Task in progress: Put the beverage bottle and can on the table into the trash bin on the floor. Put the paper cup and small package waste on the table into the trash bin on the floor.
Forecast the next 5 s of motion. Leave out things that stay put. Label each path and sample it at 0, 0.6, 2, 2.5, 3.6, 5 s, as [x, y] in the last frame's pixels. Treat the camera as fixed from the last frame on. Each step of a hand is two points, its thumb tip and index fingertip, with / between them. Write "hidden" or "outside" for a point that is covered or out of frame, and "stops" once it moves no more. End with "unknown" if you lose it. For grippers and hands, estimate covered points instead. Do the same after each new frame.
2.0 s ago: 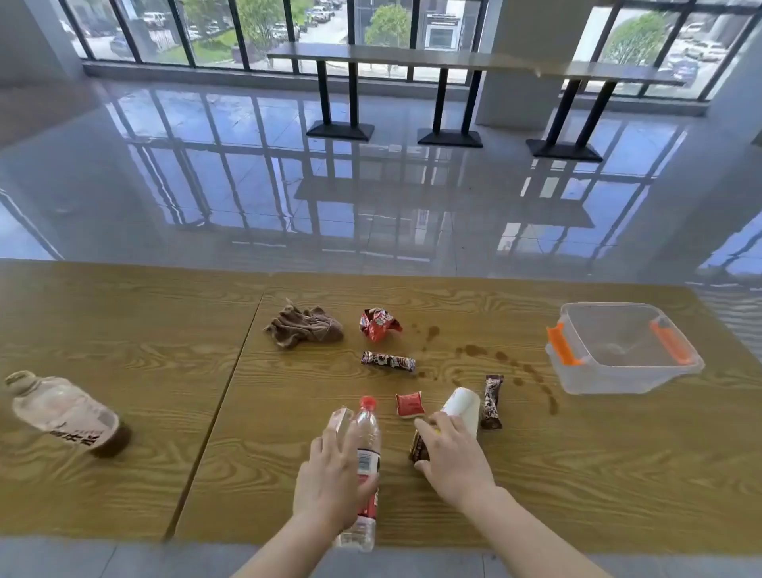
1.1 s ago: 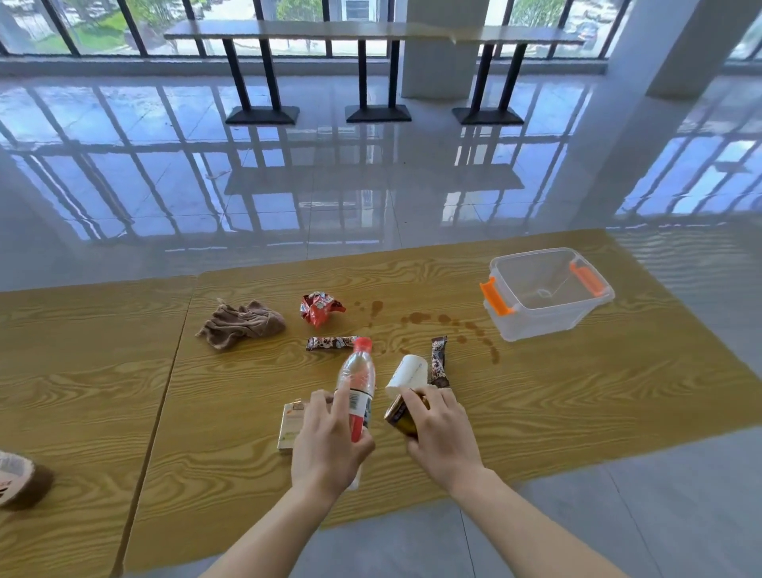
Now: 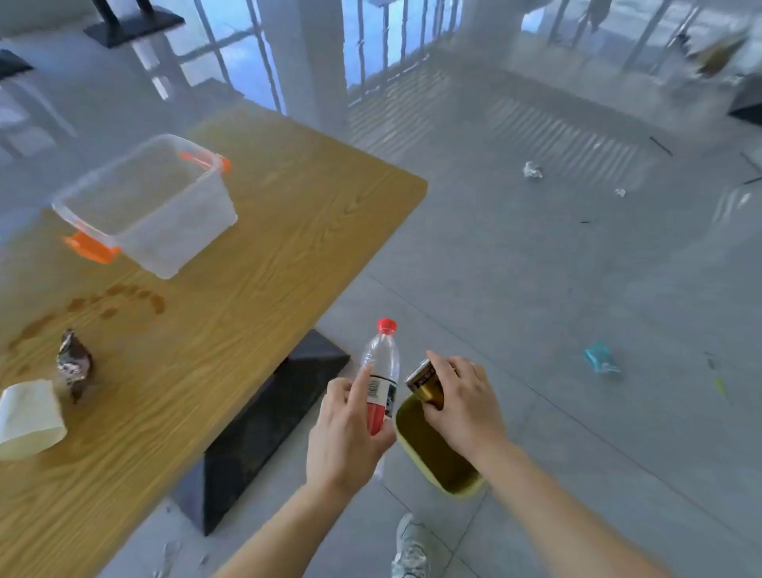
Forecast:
clear water bottle with red cap: [380, 387] [427, 431] [429, 452] stops
brown and gold can: [429, 384] [466, 431] [448, 445] stops
white paper cup: [30, 418] [30, 418] [30, 418] [30, 418] [30, 418] [11, 426]
left hand: [396, 421]/[369, 360] [445, 435]/[426, 406] [432, 425]/[427, 404] [419, 410]/[412, 385] [131, 469]/[79, 410] outside
right hand: [426, 401]/[431, 353] [468, 431]/[477, 402] [456, 436]/[465, 418] [440, 412]/[450, 388] [174, 417]/[178, 351] outside

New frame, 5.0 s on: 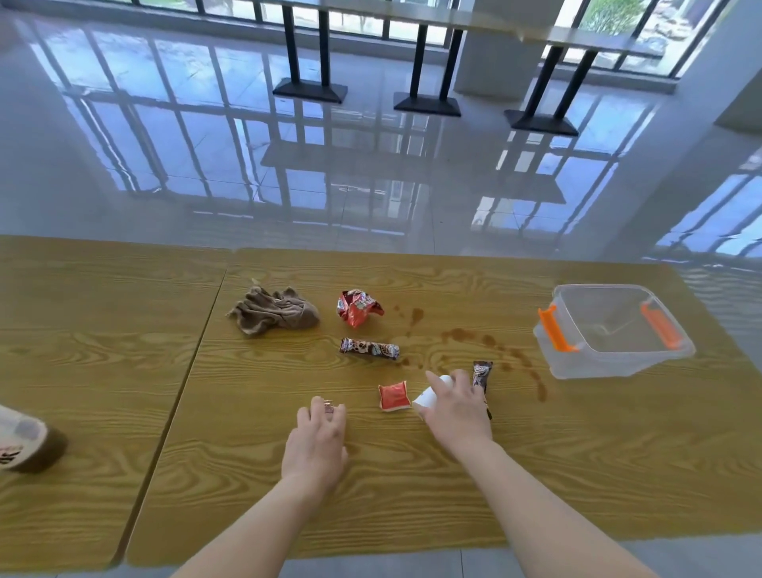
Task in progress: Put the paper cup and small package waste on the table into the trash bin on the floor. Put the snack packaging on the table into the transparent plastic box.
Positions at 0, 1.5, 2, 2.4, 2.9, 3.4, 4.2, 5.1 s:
white paper cup: [433, 397] [637, 565] outside outside outside outside outside outside
small beige carton: [326, 414] [538, 469] outside outside outside outside outside outside
left hand: [340, 444]/[340, 400] [539, 531]/[569, 493] outside outside outside outside outside outside
right hand: [415, 399]/[429, 368] [608, 564]/[640, 537] outside outside outside outside outside outside

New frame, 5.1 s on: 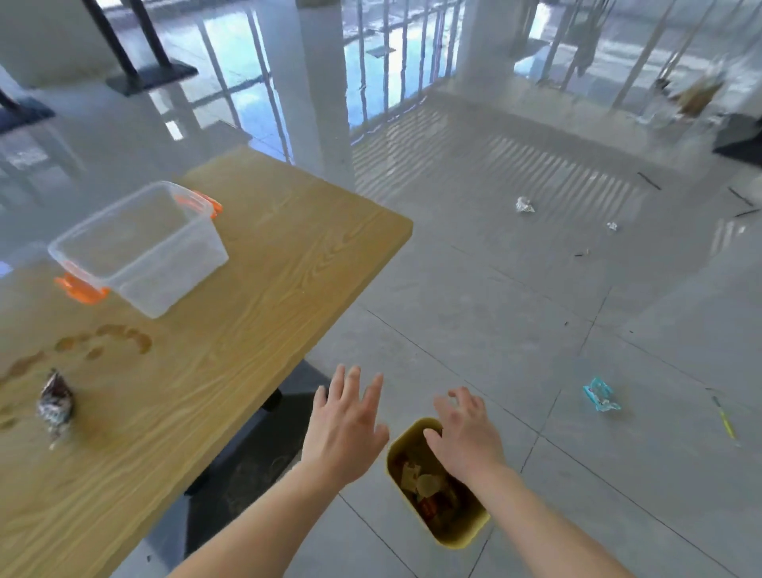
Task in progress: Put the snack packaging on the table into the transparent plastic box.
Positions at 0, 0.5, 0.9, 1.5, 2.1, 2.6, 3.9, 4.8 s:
clear plastic box with orange latches: [141, 248] [141, 248] [141, 248] [141, 248] [144, 241] [91, 254] outside outside
left hand: [388, 416]/[378, 367] [243, 366]/[218, 305] [63, 333]/[28, 273] [37, 288]/[3, 253] [96, 264]/[53, 235] [29, 287]/outside outside outside
right hand: [426, 422]/[433, 397] [339, 349]/[339, 304] [209, 305]/[214, 261] [168, 244]/[176, 221] [203, 210]/[199, 197] [155, 214]/[154, 209] outside outside

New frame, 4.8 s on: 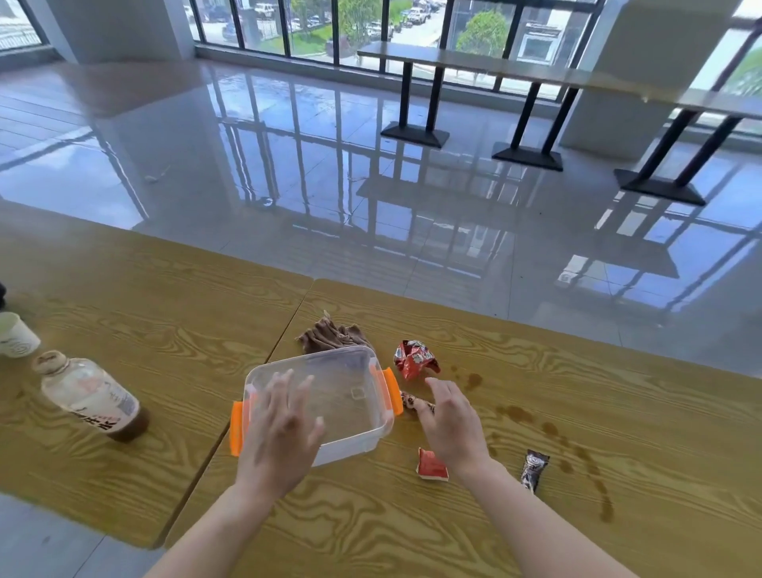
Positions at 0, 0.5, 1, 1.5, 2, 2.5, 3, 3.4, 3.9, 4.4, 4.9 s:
small square red packet: [432, 465] [432, 465] [443, 468] [446, 456] [369, 394] [300, 398] [303, 409] [300, 413] [297, 419] stops
dark brown snack wrapper: [532, 472] [532, 472] [534, 493] [513, 455] [460, 405] [364, 390] [349, 411] [340, 411] stops
left hand: [316, 423]/[306, 381] [446, 460]/[452, 424] [436, 463]/[445, 442] [444, 452]/[446, 445] [369, 401]/[373, 382] [299, 400]/[301, 386] [298, 404]/[304, 385] [330, 392]/[339, 366] [437, 377]/[445, 360] [432, 403]/[435, 398] [433, 401]/[440, 400]
right hand: [417, 399]/[427, 378] [513, 447]/[518, 430] [530, 479]/[526, 463] [525, 449]/[507, 435] [460, 403]/[449, 372] [359, 377]/[346, 351] [336, 381]/[335, 361] [391, 355]/[380, 343] [447, 360]/[439, 347] [439, 363]/[412, 339] [433, 359]/[409, 354]

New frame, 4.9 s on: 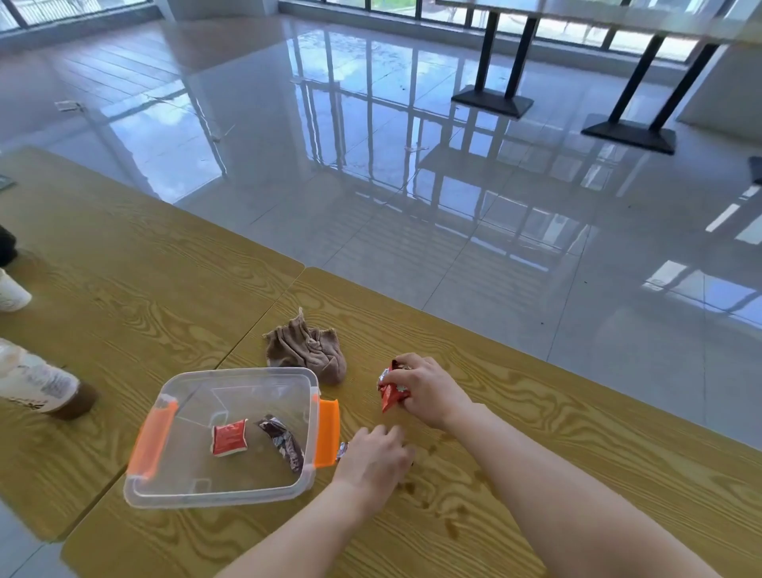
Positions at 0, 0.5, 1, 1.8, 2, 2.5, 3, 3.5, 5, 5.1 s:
clear plastic box with orange latches: [230, 436] [230, 436] [230, 436] [230, 436] [230, 436] [235, 438] [252, 431] [313, 441] outside outside
long brown and white snack wrapper: [360, 450] [404, 457] [262, 429] [162, 506] stops
crumpled red snack bag: [392, 387] [430, 375] [369, 361] [318, 417] outside stops
left hand: [389, 452]/[401, 451] [407, 462]/[422, 464] [267, 443]/[293, 423] [194, 458]/[212, 431] [176, 442]/[185, 403] [153, 439]/[164, 403] [166, 426]/[180, 388] [231, 414]/[243, 392] [725, 480]/[734, 437] [737, 475]/[744, 440]
right hand: [407, 395]/[379, 382] [435, 403]/[416, 373] [354, 407]/[335, 369] [278, 423]/[245, 397] [294, 400]/[288, 373] [298, 415]/[308, 378] [330, 411]/[336, 362] [400, 439]/[415, 384] outside outside

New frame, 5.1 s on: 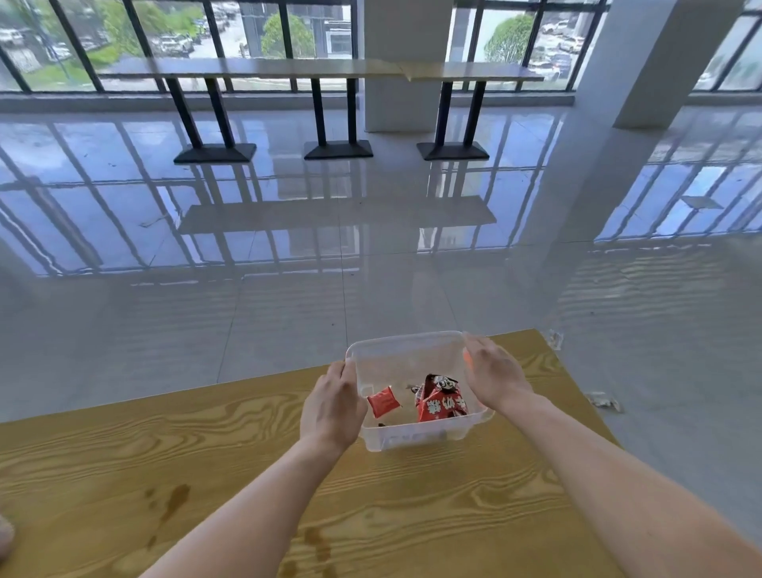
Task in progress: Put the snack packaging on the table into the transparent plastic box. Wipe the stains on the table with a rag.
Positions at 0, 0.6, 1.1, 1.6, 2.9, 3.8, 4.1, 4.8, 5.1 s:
clear plastic box with orange latches: [416, 390] [428, 383] stops
brown rag: [4, 536] [4, 536] [4, 536] [4, 536] outside outside outside [378, 519] outside
left hand: [353, 393]/[353, 364] [384, 379]/[369, 348] [271, 439]/[250, 393] outside outside outside outside outside outside
right hand: [477, 358]/[468, 332] [480, 356]/[476, 330] [377, 387]/[373, 361] [136, 515]/[142, 463] outside outside outside [331, 567]/[350, 519] outside

